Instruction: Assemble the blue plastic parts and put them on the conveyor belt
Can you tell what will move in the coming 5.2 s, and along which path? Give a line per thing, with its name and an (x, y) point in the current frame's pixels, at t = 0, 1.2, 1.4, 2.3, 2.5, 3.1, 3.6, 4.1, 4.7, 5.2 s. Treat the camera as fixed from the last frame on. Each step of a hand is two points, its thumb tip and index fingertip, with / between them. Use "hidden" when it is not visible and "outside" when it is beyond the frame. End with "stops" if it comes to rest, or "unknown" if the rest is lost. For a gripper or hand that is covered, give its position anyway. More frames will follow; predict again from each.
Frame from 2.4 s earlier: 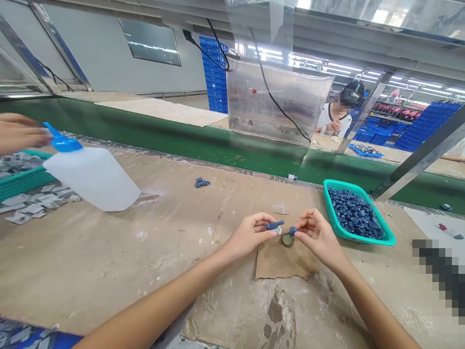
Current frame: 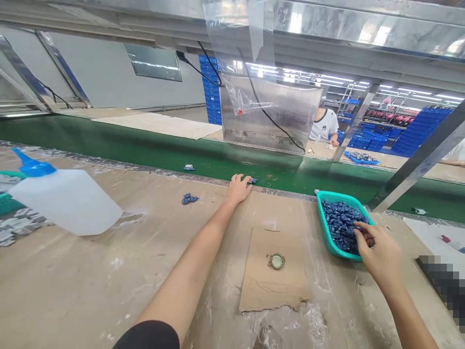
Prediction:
blue and white plastic part: (251, 181) (275, 184) (275, 184) (275, 184) (275, 184) (275, 184) (275, 184) hidden hidden hidden
small blue plastic piece: (254, 181) (279, 184) (279, 184) (279, 184) (279, 184) (279, 184) hidden hidden hidden hidden
blue and white plastic part: (189, 168) (219, 167) (244, 168) (249, 255) (245, 258) (243, 267) (239, 276) (231, 271) (238, 279) (239, 290)
small blue plastic piece: hidden hidden hidden (284, 278) (283, 278) (276, 285) (277, 289) (263, 279) (254, 278) (242, 296)
left hand: (250, 185)/(252, 181) (222, 172)/(223, 170) (247, 172)/(247, 167) (265, 255)/(264, 246) (264, 255)/(264, 245) (266, 261)/(266, 251) (268, 265)/(266, 254) (263, 257)/(263, 248) (269, 267)/(271, 257) (269, 272)/(273, 266)
right hand: (355, 230)/(352, 226) (360, 227)/(358, 226) (360, 227)/(356, 226) (300, 262)/(293, 264) (301, 263)/(294, 264) (301, 265)/(289, 268) (300, 264)/(287, 266) (285, 262)/(278, 260) (280, 257)/(281, 242) (271, 266)/(281, 255)

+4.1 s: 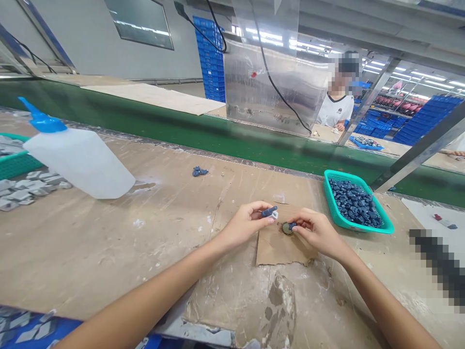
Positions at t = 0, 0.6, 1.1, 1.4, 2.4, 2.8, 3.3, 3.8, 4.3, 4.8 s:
blue and white plastic part: (270, 212) (276, 218) (287, 220) hidden (293, 215) (320, 187) (266, 154) (277, 155) stops
small blue plastic piece: (292, 225) (291, 218) (297, 217) hidden (299, 214) (321, 189) (268, 156) (280, 155) stops
left hand: (278, 220)/(276, 214) (283, 229)/(284, 222) (284, 232)/(286, 228) (284, 229)/(286, 225) (291, 234)/(284, 236) (287, 212)/(287, 209) (259, 159)/(258, 150) (260, 184)/(264, 178) stops
right hand: (295, 227)/(288, 226) (293, 221)/(293, 210) (287, 226)/(295, 218) (287, 227)/(295, 227) (284, 231)/(294, 231) (300, 212)/(306, 195) (355, 193)/(345, 191) (353, 191)/(351, 184) (351, 195)/(347, 185) (352, 190)/(349, 194)

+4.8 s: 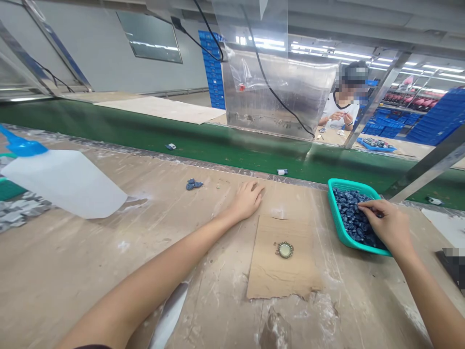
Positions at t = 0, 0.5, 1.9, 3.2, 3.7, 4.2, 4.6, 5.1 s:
blue and white plastic part: (171, 146) (171, 146) (171, 146) (232, 159) (263, 208) (231, 285) (247, 286) (257, 290)
small blue plastic piece: hidden hidden hidden hidden (356, 203) (288, 246) stops
left hand: (259, 196)/(263, 188) (258, 195)/(262, 188) (258, 195)/(263, 188) (230, 160)/(230, 157) (258, 199)/(262, 193) (269, 237)/(268, 220) (276, 250)/(275, 233) (279, 260)/(278, 246)
right hand: (362, 204)/(359, 207) (363, 205)/(359, 207) (363, 206)/(358, 207) (366, 203)/(355, 197) (354, 206)/(349, 200) (293, 248)/(287, 240) (292, 247)/(293, 240) (286, 253)/(301, 235)

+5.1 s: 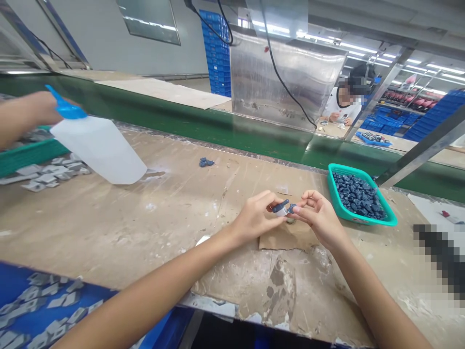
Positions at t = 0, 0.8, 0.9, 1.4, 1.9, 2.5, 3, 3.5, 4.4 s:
blue and white plastic part: (281, 207) (292, 213) (296, 216) (318, 189) (272, 151) (281, 152) stops
small blue plastic piece: (291, 207) (297, 209) (300, 211) (319, 188) (274, 151) (285, 153) stops
blue and white plastic part: hidden (200, 130) (200, 130) (200, 130) (200, 130) (200, 130) (200, 130) (226, 130) (271, 187)
small blue plastic piece: hidden hidden hidden hidden hidden (374, 190) (373, 191) (376, 189) (299, 214)
left hand: (285, 218)/(285, 208) (291, 214)/(294, 210) (292, 214)/(294, 210) (311, 192)/(310, 189) (269, 154)/(272, 150) (262, 149)/(257, 135) (238, 135)/(230, 135) (238, 133)/(232, 131) (276, 192)/(279, 187)
right hand: (293, 208)/(304, 199) (298, 214)/(315, 212) (299, 214)/(316, 214) (320, 191)/(328, 194) (364, 190)/(357, 187) (378, 188)/(370, 183) (375, 189)/(370, 182) (379, 189)/(373, 178) (302, 213)/(298, 209)

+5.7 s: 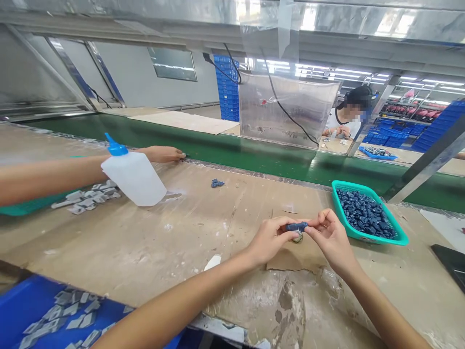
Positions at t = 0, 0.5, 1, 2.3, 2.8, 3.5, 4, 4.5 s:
blue and white plastic part: (293, 227) (296, 229) (272, 163) (297, 171) stops
small blue plastic piece: (303, 226) (306, 231) (276, 164) (300, 172) (300, 172) (300, 172) (300, 172) hidden
blue and white plastic part: hidden (193, 158) (193, 158) hidden (282, 205) (285, 219) (287, 223) (298, 221)
small blue plastic piece: hidden hidden hidden (379, 210) (299, 229) (300, 221) (296, 223) (306, 222)
left hand: (298, 236)/(303, 229) (299, 231)/(307, 223) (271, 168)/(272, 165) unknown
right hand: (304, 226)/(320, 224) (316, 233)/(318, 217) (361, 216)/(356, 209) (379, 211)/(377, 206) (303, 231)/(294, 229) (302, 222)/(311, 211) (296, 225)/(309, 213) (305, 226)/(312, 218)

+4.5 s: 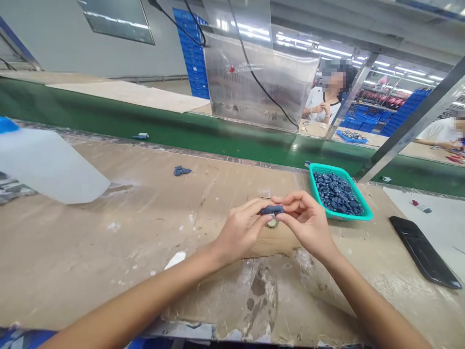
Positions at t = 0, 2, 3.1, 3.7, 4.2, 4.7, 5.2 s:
blue and white plastic part: (268, 210) (262, 164) (262, 164) (262, 164) (262, 164) (262, 164) hidden
small blue plastic piece: (278, 209) (266, 165) (266, 165) (266, 165) (266, 165) (266, 165) hidden
blue and white plastic part: (142, 136) (142, 136) (240, 182) (233, 203) (234, 206) (235, 216) (229, 208)
small blue plastic piece: hidden hidden (339, 188) (273, 221) (272, 220) (278, 211) (274, 211)
left hand: (271, 218)/(280, 210) (240, 145)/(230, 133) (252, 189)/(253, 177) (249, 193)/(253, 190) (259, 201)/(261, 202) (273, 221)/(276, 226) (273, 217)/(277, 222)

